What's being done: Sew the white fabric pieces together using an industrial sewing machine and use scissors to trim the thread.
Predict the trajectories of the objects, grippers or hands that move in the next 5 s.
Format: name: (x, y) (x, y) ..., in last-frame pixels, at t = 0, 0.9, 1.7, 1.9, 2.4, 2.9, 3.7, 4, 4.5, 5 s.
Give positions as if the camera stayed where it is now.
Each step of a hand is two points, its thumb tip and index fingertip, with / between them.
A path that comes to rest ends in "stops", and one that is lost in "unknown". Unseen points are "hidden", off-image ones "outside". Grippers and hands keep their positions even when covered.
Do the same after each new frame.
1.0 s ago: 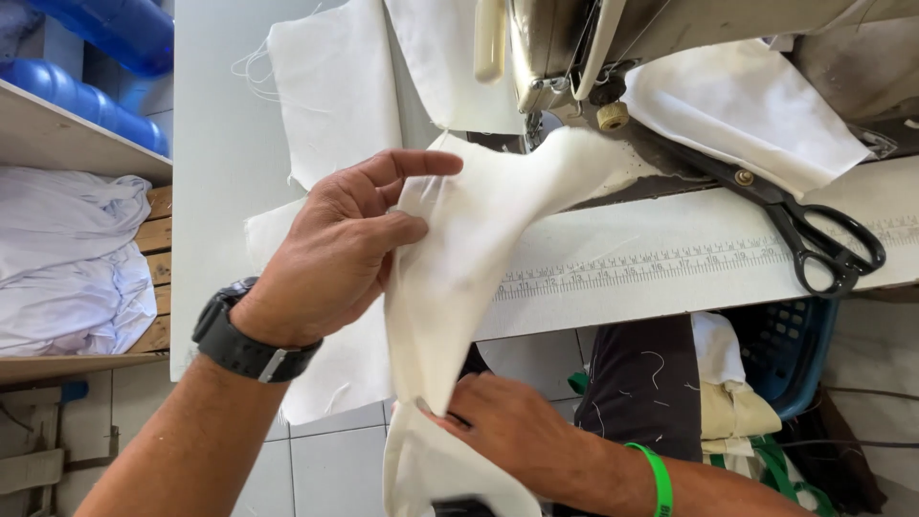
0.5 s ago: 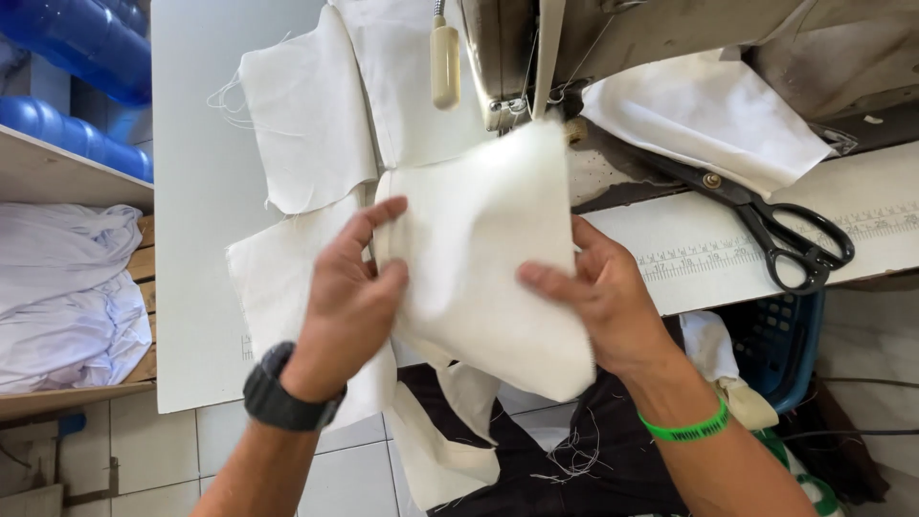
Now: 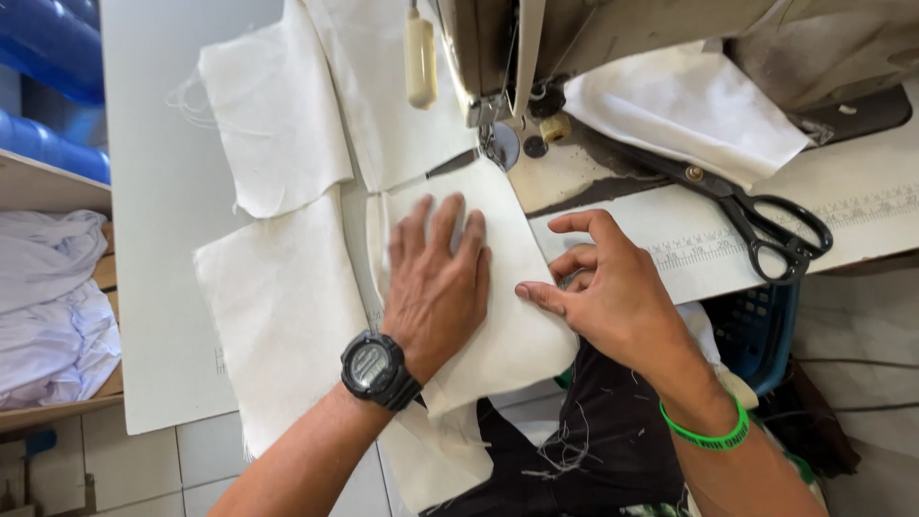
white hemmed fabric piece: (474, 287) (483, 305) (480, 295) (472, 296) (457, 296) (472, 291) (452, 289) (453, 292) (466, 301) (469, 307)
left hand: (483, 251)/(477, 221) (491, 209)/(481, 202) (457, 186)/(479, 176) (470, 190)/(480, 173) (470, 179)/(470, 175) (440, 177)/(457, 179) (459, 187)/(460, 162) (463, 183)/(460, 179) (511, 180)/(495, 184) (505, 188)/(476, 196)
right hand: (517, 296)/(550, 238) (531, 283)/(554, 223) (538, 268)/(542, 248) (521, 273)/(531, 257) (518, 264)/(522, 249) (536, 263)/(544, 250) (515, 275)/(524, 277) (511, 276)/(536, 286) (505, 281)/(510, 271) (507, 281)/(510, 273)

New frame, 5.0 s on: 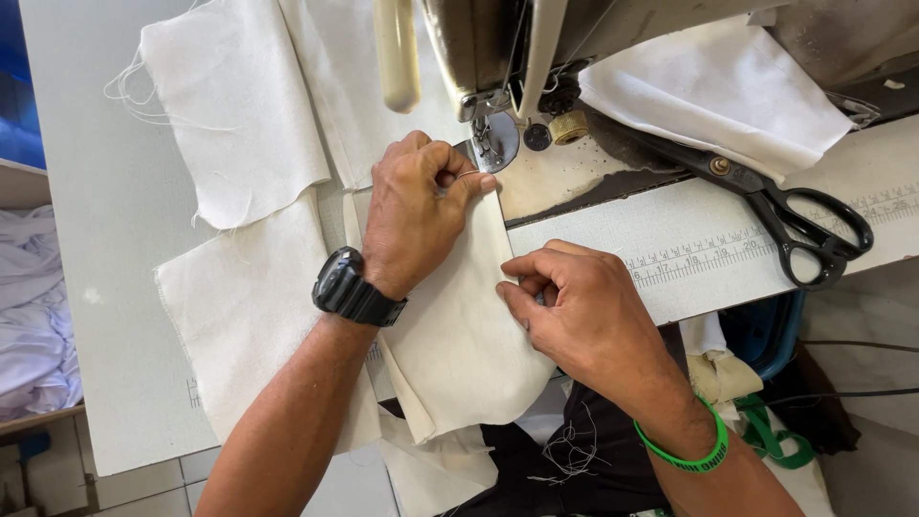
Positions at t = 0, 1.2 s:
left hand: (495, 182)/(462, 194) (489, 180)/(481, 185)

